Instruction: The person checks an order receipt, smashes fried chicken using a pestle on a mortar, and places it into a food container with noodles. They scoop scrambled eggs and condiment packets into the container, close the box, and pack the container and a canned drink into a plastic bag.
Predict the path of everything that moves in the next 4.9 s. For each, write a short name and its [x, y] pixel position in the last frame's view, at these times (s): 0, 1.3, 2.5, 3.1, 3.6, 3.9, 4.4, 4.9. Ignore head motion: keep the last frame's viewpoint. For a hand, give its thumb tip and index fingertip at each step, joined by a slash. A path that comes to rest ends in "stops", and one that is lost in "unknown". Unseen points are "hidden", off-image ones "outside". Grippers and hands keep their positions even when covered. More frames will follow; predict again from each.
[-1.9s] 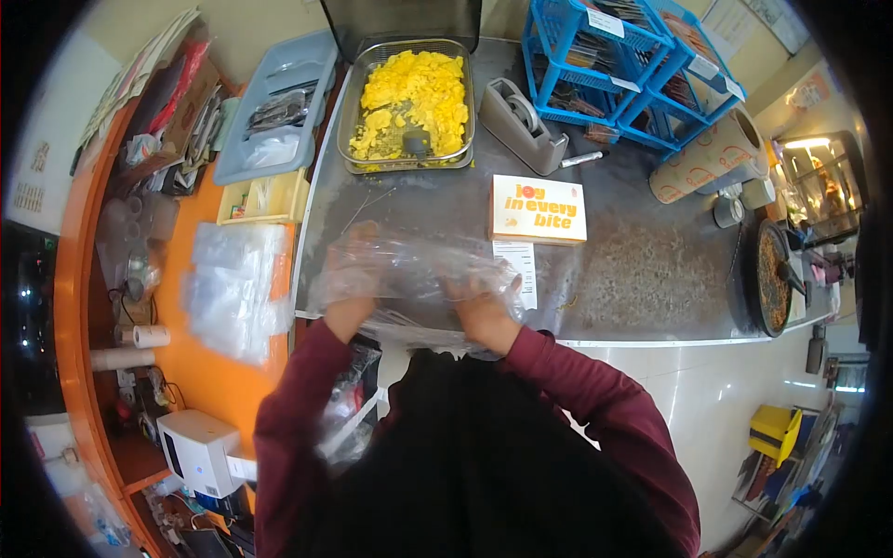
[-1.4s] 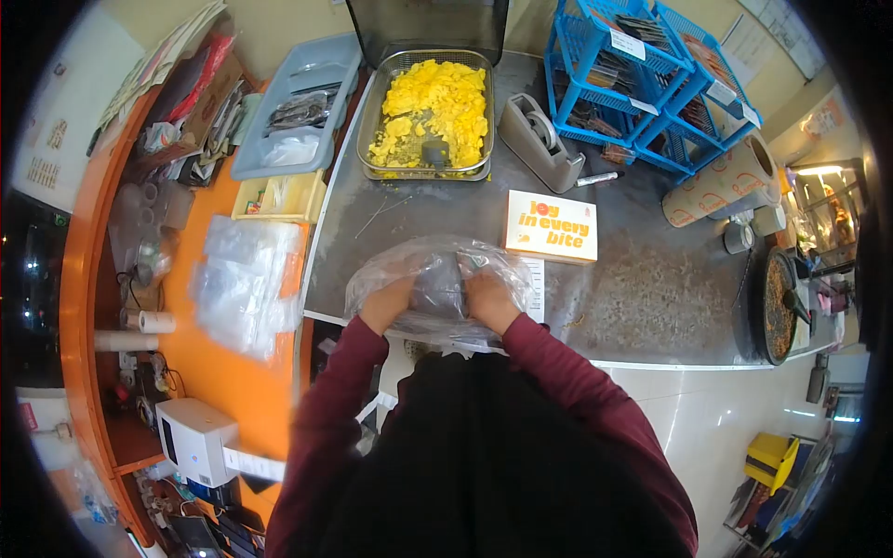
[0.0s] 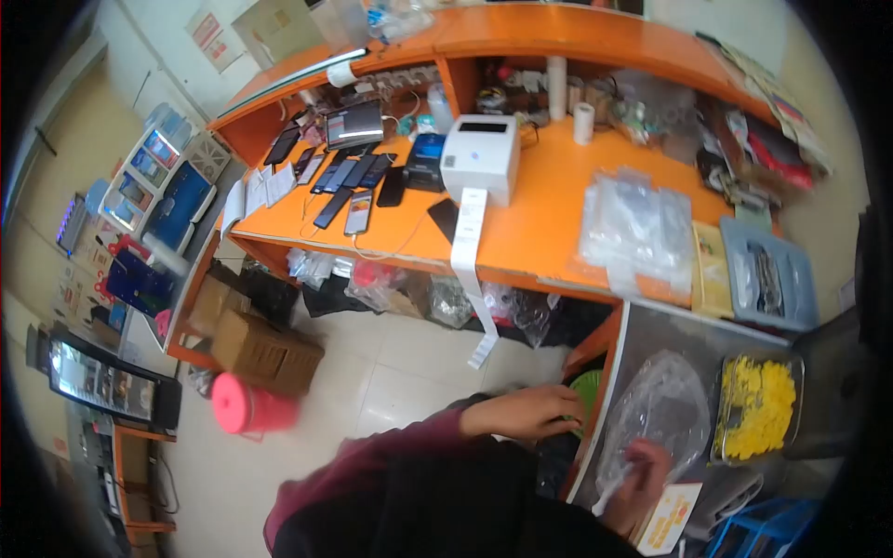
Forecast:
yellow pencil: hidden [474, 435] [623, 524] [611, 529] [614, 525] [608, 523] outside outside
left hand: [573, 429]/[580, 420] [485, 402]/[495, 399] [587, 486]/[608, 494] [590, 480]/[609, 492] [591, 479]/[609, 491] [592, 480]/[608, 490] [666, 424]/[675, 428] [687, 377]/[706, 387]
right hand: [642, 458]/[643, 446] [479, 392]/[506, 391] [627, 507]/[632, 505] [617, 511]/[621, 508] [620, 509]/[626, 506] [614, 506]/[617, 504] [613, 549]/[598, 552] [652, 517]/[696, 520]

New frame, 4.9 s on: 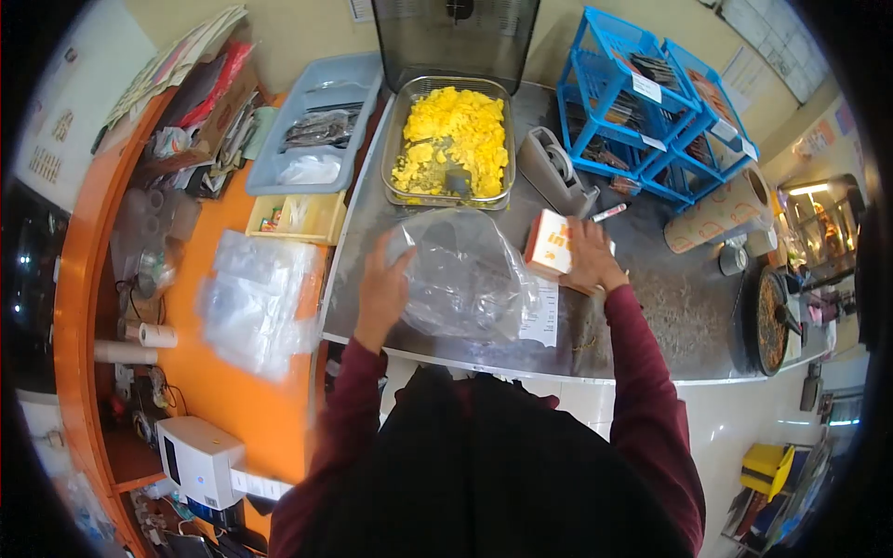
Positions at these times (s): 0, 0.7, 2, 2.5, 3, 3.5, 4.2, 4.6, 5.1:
large clear plastic bag: [458, 272] [477, 281] [455, 299] [431, 308] [465, 287] [470, 296] [468, 287] stops
white food box with orange lettering: [564, 248] [427, 307] [454, 293] stops
small clear plastic bag: hidden hidden hidden hidden hidden hidden [227, 312] [234, 312] [178, 288]
white plastic spoon: hidden hidden hidden [295, 171] [364, 209] [465, 266] hidden hidden hidden
left hand: [399, 277]/[413, 251] [408, 327]/[396, 294] [409, 331]/[422, 310] [374, 327]/[389, 320] [362, 280]/[377, 247] [412, 306]/[404, 261] [219, 319]/[222, 316] [241, 319]/[223, 306] [245, 316]/[242, 305]
right hand: [563, 277]/[572, 218] [439, 333]/[415, 273] [311, 152]/[310, 148] [310, 170]/[307, 166] [327, 89]/[322, 85] [469, 264]/[479, 258] [234, 309]/[227, 309] [238, 309]/[238, 308] [168, 269]/[175, 259]

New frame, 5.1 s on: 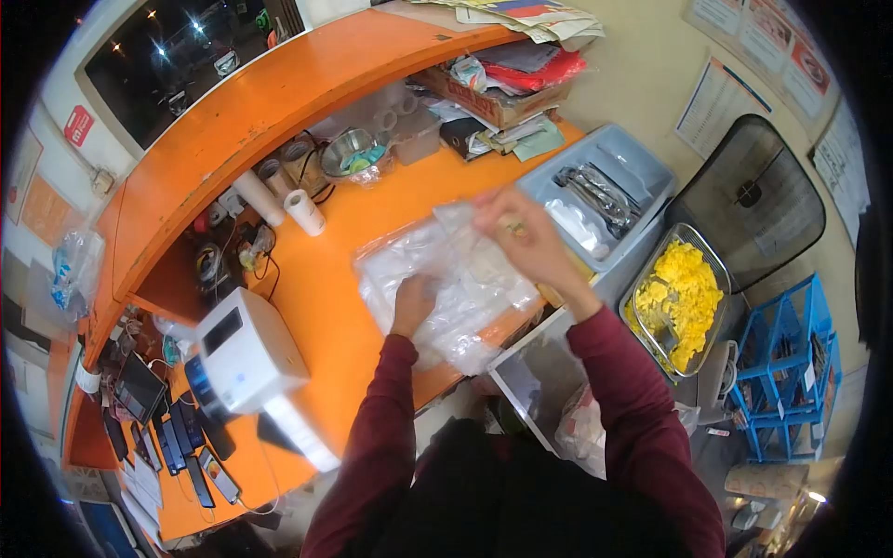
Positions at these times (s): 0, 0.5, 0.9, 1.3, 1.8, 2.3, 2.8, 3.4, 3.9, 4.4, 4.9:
small clear plastic bag: [467, 251] [614, 276] [696, 380] [706, 525] [710, 554] [714, 545] [716, 542] [713, 515] [716, 527] [701, 532] [681, 505]
silver drink can: hidden [744, 519] [744, 519] [744, 519] [744, 519] [744, 519] [744, 519] [743, 523] [714, 523] [704, 529] [685, 503]
left hand: [427, 289]/[433, 278] [574, 329]/[577, 318] [648, 388]/[645, 384] [696, 529]/[696, 517] [707, 547]/[714, 543] [713, 537]/[716, 536] [722, 531]/[727, 532] [712, 508]/[709, 506] [709, 543]/[709, 537] [689, 551]/[690, 546] [680, 501]/[676, 496]
right hand: [477, 225]/[490, 223] [659, 221]/[657, 214] [728, 378]/[748, 372] [708, 538]/[712, 534] [712, 557]/[722, 555] [716, 551]/[720, 553] [711, 544]/[712, 550] [747, 526]/[745, 518] [703, 531]/[723, 520] [691, 530]/[712, 529] [676, 508]/[695, 497]

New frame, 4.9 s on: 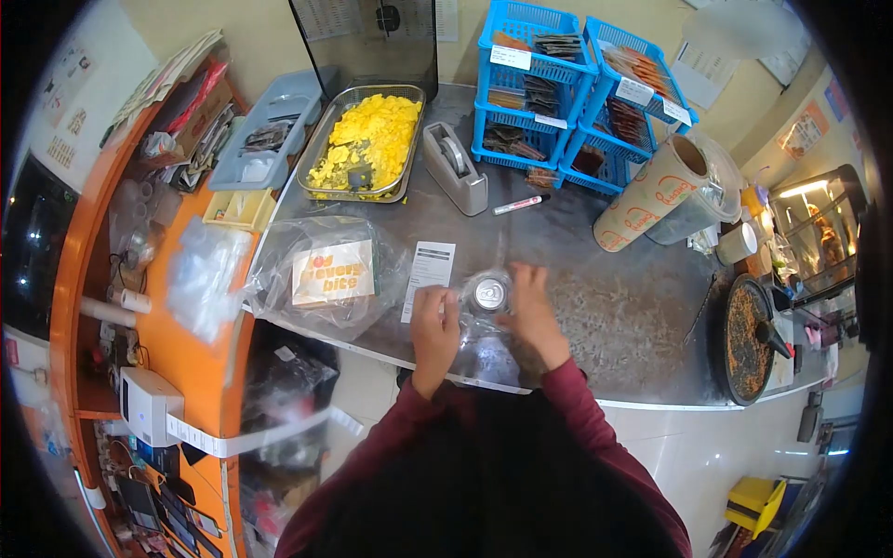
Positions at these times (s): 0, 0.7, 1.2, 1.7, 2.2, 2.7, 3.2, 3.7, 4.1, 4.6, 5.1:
large clear plastic bag: [328, 276] [328, 276] [328, 276] [328, 276] [328, 276] [328, 276] [311, 264] [301, 272] [290, 258] [317, 256] [283, 262]
small clear plastic bag: [486, 301] [497, 288] [499, 289] [496, 294] [499, 289] [473, 305] [340, 235] [293, 243] [263, 249] [263, 249] hidden
silver drink can: [488, 296] [492, 309] [492, 309] [492, 309] [492, 309] [475, 313] [318, 235] [265, 260] [264, 249] [264, 249] hidden
left hand: [453, 296]/[451, 295] [469, 283]/[493, 256] [495, 281]/[489, 278] [499, 277]/[499, 278] [494, 276]/[496, 280] [458, 281]/[441, 248] [235, 278]/[241, 274] [210, 275]/[211, 256] [203, 250]/[206, 237] [221, 258]/[220, 223] [227, 270]/[238, 235]
right hand: [496, 308]/[512, 282] [519, 282]/[523, 246] [504, 293]/[518, 258] [500, 307]/[490, 295] [507, 289]/[510, 287] [473, 321]/[490, 282] [326, 254]/[334, 220] [298, 283]/[283, 254] [374, 211]/[373, 186] [312, 241]/[344, 194] [239, 249]/[241, 228]

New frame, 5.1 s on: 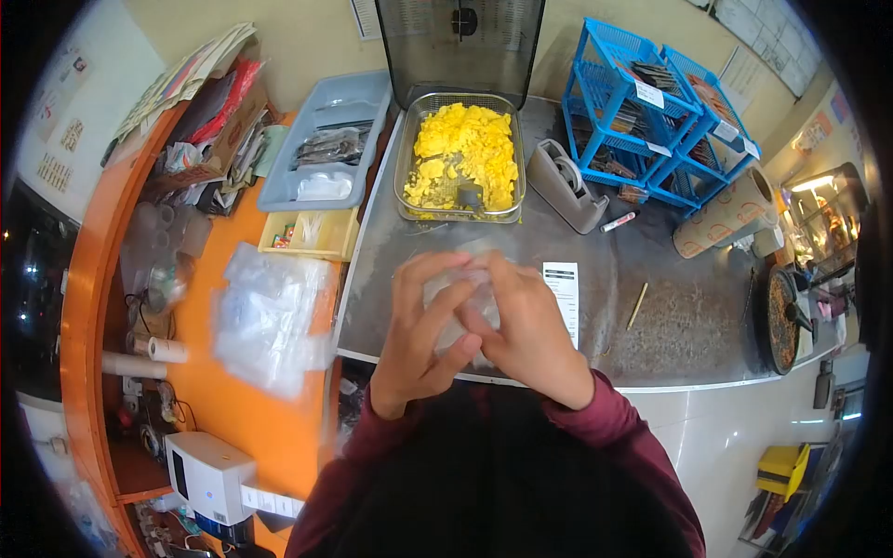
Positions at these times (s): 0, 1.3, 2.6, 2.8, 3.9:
large clear plastic bag: [463, 304] [464, 328] [445, 337] [423, 341] [430, 336]
white food box with orange lettering: [460, 318] [476, 327] [445, 337] [435, 342] [430, 326]
thin white zip tie: hidden hidden [493, 354] [464, 343] hidden
left hand: [480, 335]/[473, 284] [458, 302]/[461, 259] [457, 337]/[439, 338] [448, 338]/[429, 343] [452, 369]/[446, 354]
right hand: [470, 301]/[479, 274] [490, 263]/[466, 252] [516, 313]/[511, 297] [471, 336]/[471, 313] [455, 365]/[471, 323]

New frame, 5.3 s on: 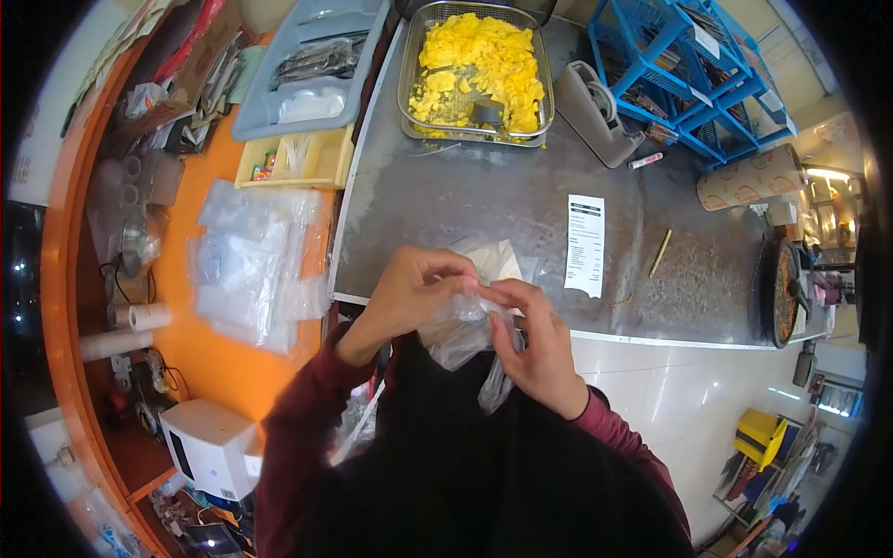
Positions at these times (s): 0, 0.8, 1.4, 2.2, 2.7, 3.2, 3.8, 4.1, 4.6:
large clear plastic bag: [470, 310] [458, 297] [470, 294] [479, 277] stops
white food box with orange lettering: [474, 279] [450, 290] [465, 281] stops
paper order receipt: [585, 246] [585, 246] [585, 246] [585, 246] [585, 246] [615, 245] [665, 313] [474, 421] [443, 308]
strip of clear tape: hidden hidden hidden hidden [625, 123] [634, 163] [683, 240] hidden hidden
left hand: [472, 285]/[473, 282] [439, 253]/[444, 243] [454, 266]/[461, 258] [570, 264]/[580, 244] [590, 238]/[576, 206] [624, 251]/[619, 213] [669, 338]/[658, 280] [492, 440]/[401, 414] [454, 340]/[418, 313]
right hand: [498, 322]/[497, 285] [492, 317]/[483, 289] [493, 312]/[487, 280] [636, 183]/[637, 175] [631, 123]/[631, 116] [635, 151]/[642, 149] [677, 291]/[679, 263] [453, 405]/[454, 392] [420, 260]/[417, 221]

